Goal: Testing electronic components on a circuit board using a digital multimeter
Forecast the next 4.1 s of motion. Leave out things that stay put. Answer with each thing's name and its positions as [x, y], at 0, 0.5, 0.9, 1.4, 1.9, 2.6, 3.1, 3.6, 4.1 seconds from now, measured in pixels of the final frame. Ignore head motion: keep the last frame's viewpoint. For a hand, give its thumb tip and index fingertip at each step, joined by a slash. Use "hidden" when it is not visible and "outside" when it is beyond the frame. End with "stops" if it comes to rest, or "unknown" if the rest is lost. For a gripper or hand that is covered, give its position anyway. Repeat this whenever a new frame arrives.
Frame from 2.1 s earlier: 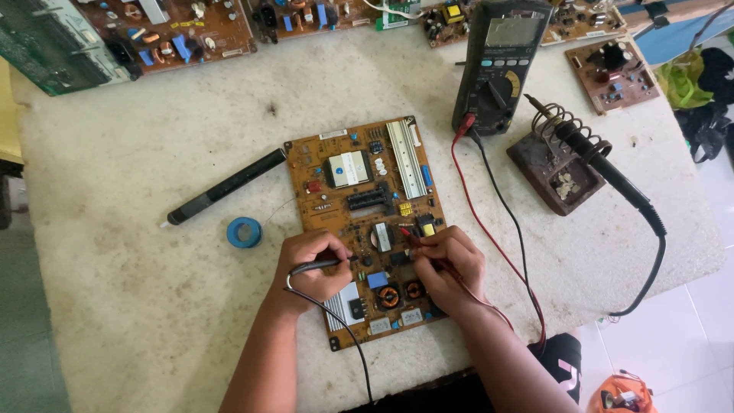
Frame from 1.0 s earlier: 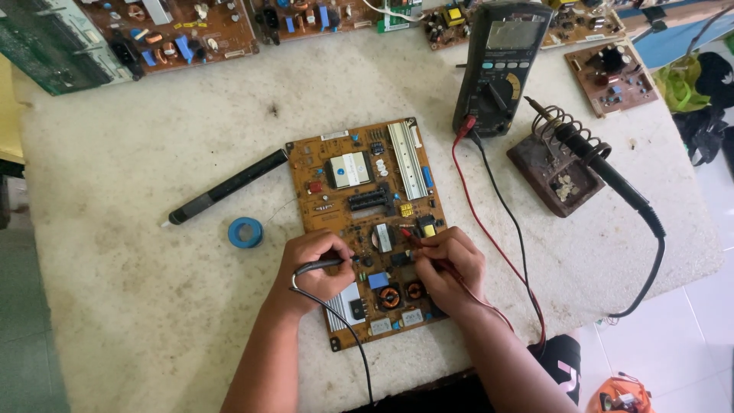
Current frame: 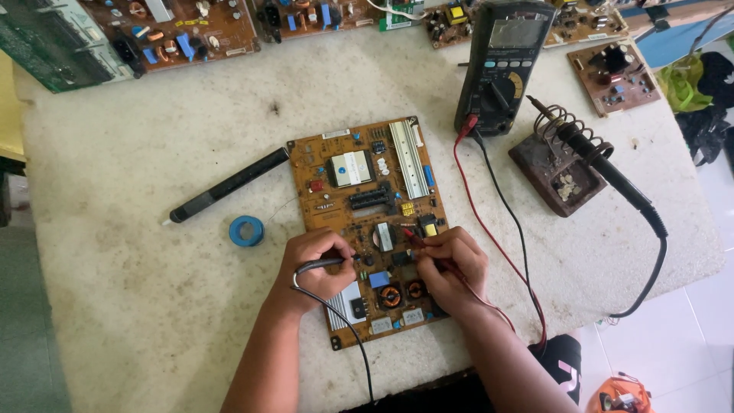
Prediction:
red multimeter probe: [423, 245] [409, 268] [405, 267] [404, 267] [404, 267] [413, 264] [402, 261] stops
right hand: [421, 250]/[426, 254] [406, 273]/[408, 277] [404, 272]/[407, 276] [402, 270]/[405, 276] [400, 268]/[403, 274] [413, 267]/[415, 264] [389, 260]/[398, 265] stops

